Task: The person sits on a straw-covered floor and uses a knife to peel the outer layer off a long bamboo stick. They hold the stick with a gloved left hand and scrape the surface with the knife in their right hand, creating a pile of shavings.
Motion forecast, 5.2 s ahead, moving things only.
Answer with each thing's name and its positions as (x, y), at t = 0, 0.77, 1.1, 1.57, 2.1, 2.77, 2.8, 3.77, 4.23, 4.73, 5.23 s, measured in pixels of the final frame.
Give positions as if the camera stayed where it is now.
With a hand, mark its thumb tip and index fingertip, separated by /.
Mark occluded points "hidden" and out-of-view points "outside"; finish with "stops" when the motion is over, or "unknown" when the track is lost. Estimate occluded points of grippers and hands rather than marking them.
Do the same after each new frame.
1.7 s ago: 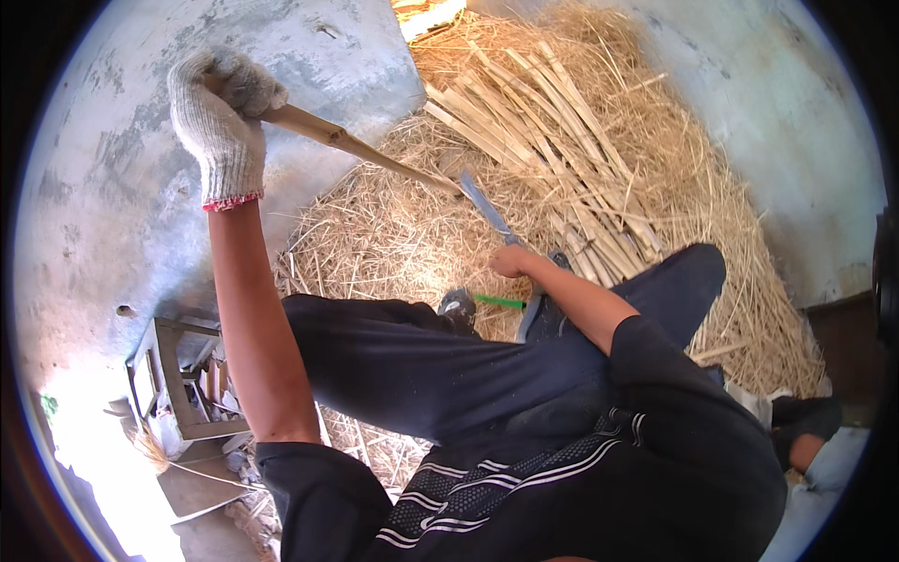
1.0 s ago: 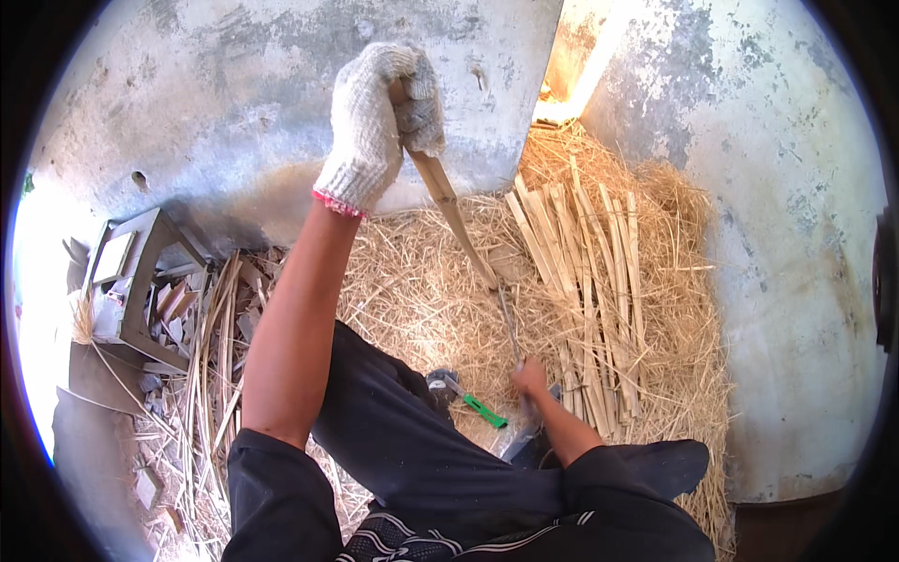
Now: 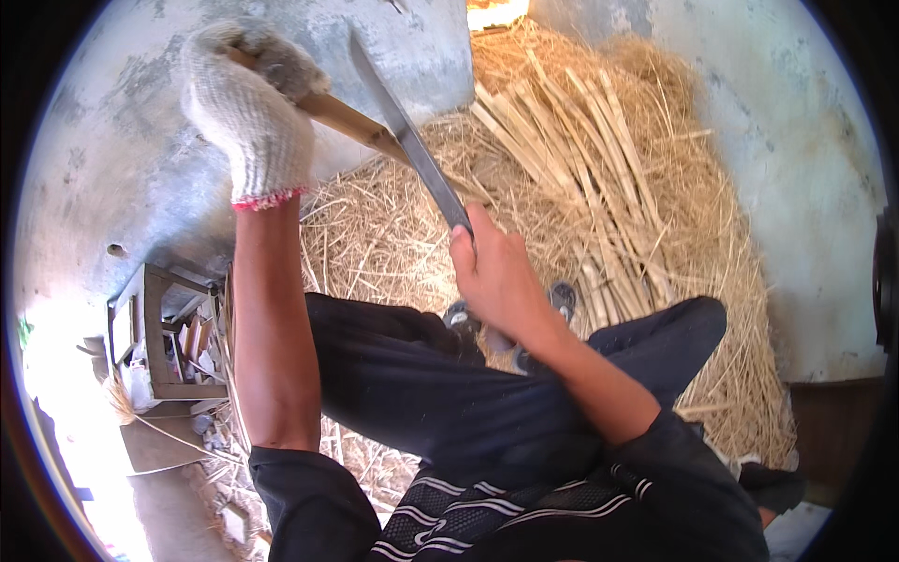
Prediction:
long bamboo strip: (385, 143) (437, 155) (424, 145) (416, 141) (398, 142) (414, 129) (411, 130) (392, 131) (384, 132) (361, 120) (360, 64)
long steel knife: (433, 180) (476, 199) (481, 197) (481, 195) (476, 198) (491, 204) (490, 205) (479, 215) (498, 225) (501, 218) (502, 190)
left hand: (221, 45)/(235, 64) (291, 17)/(297, 45) (266, 17)/(266, 40) (269, 12)/(271, 27) (244, 20)/(248, 38) outside/(275, 13) outside/(269, 16) (229, 10)/(245, 30) (221, 17)/(233, 38) (142, 2)/(137, 39) unknown
right hand: (455, 235)/(460, 231) (488, 229)/(492, 218) (495, 234)/(498, 221) (502, 232)/(500, 223) (491, 230)/(491, 223) (501, 232)/(504, 229) (499, 231)/(502, 227) (484, 234)/(492, 234) (502, 244)/(506, 255) (501, 243)/(513, 250) (503, 217)/(514, 229)

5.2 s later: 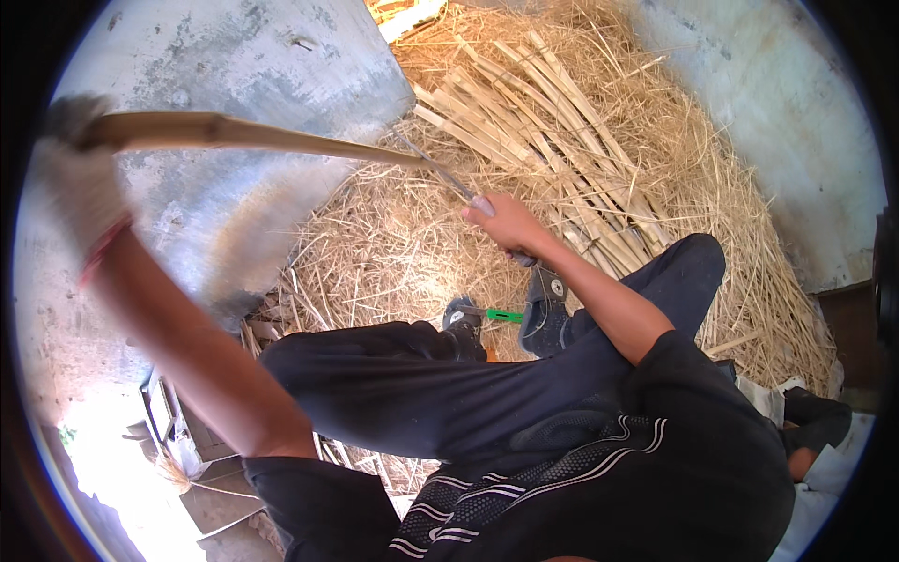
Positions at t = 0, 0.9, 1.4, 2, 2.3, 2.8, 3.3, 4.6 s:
long bamboo strip: (261, 136) (301, 145) (280, 170) (282, 168) (292, 164) (321, 114) (300, 139) (299, 162)
long steel knife: (458, 187) (436, 187) (435, 183) (442, 191) (474, 198) (501, 207) (480, 210) (475, 210)
right hand: (465, 213)/(482, 220) (451, 219)/(469, 226) (447, 205)/(464, 225) (455, 217)/(474, 226) (480, 203)/(488, 228) (503, 223)/(516, 237) (478, 218)/(488, 243) (479, 225)/(491, 235)

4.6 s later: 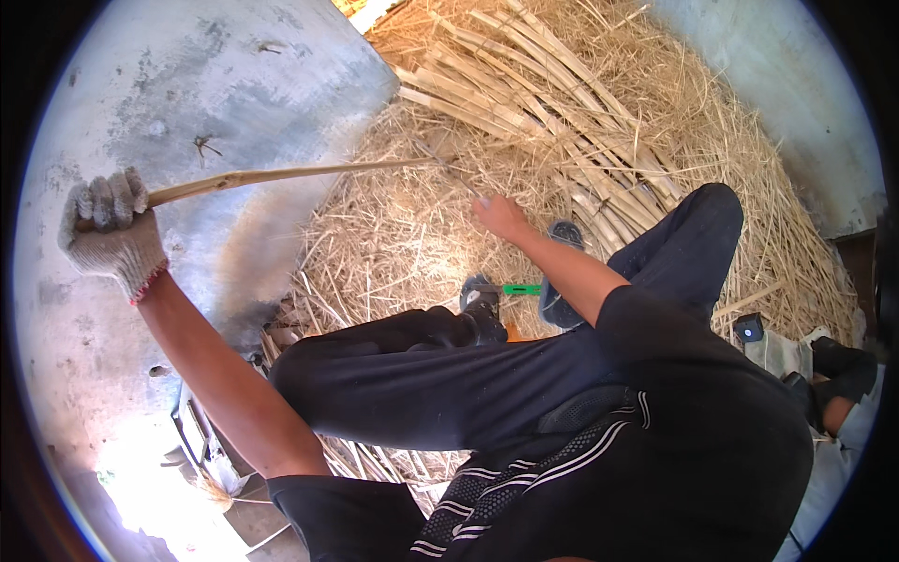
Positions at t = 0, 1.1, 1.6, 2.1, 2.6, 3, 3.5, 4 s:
long bamboo strip: (267, 176) (265, 165) (264, 152) (264, 146) (259, 129) (281, 108) (280, 114) (272, 128)
long steel knife: (469, 187) (466, 189) (472, 187) (481, 189) (466, 173) (470, 181) (482, 176) (456, 168)
left hand: (80, 188)/(90, 227) (81, 173)/(90, 206) (82, 152)/(88, 177) (80, 142)/(88, 169) (61, 138)/(68, 167) (92, 78)/(98, 97) (91, 100)/(95, 124) (86, 125)/(95, 145)
right hand: (475, 202)/(490, 210) (465, 205)/(483, 222) (474, 202)/(488, 219) (489, 208)/(503, 212) (468, 187)/(483, 211) (467, 191)/(482, 212) (483, 188)/(499, 196) (458, 183)/(477, 209)

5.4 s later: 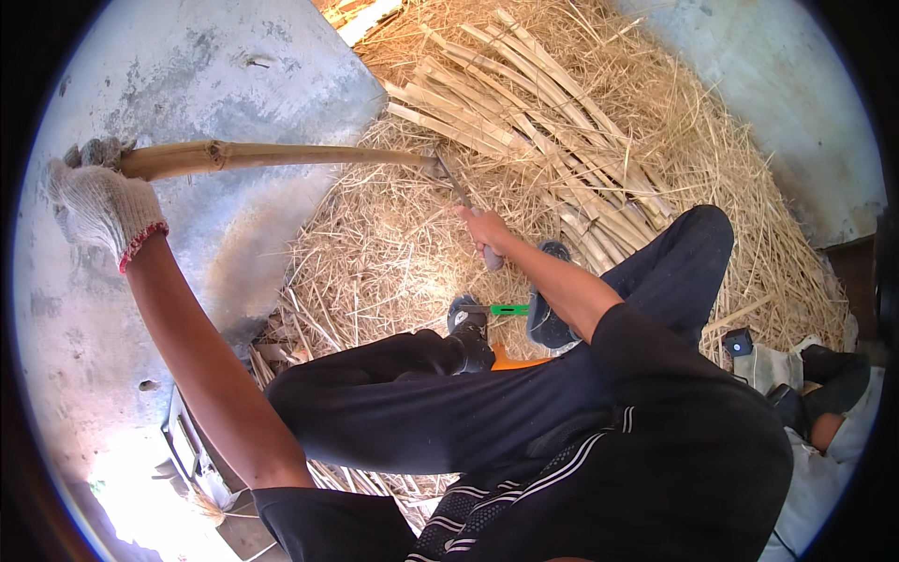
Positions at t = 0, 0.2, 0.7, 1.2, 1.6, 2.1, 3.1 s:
long bamboo strip: (258, 155) (255, 150) (252, 169) (244, 186) (239, 202) (253, 191) (268, 209)
long steel knife: (465, 200) (464, 197) (278, 209) (315, 215) (307, 235) (308, 228) (346, 217)
left hand: (71, 162)/(83, 150) (73, 151)/(83, 156) (70, 176)/(80, 194) (64, 185)/(78, 212) (55, 228)/(81, 234) (60, 210)/(82, 221) (55, 243)/(84, 241)
right hand: (460, 210)/(472, 232) (454, 212)/(470, 231) (287, 238)/(340, 274) (329, 249)/(384, 290) (308, 281)/(359, 318) (320, 279)/(364, 314) (335, 240)/(365, 287)

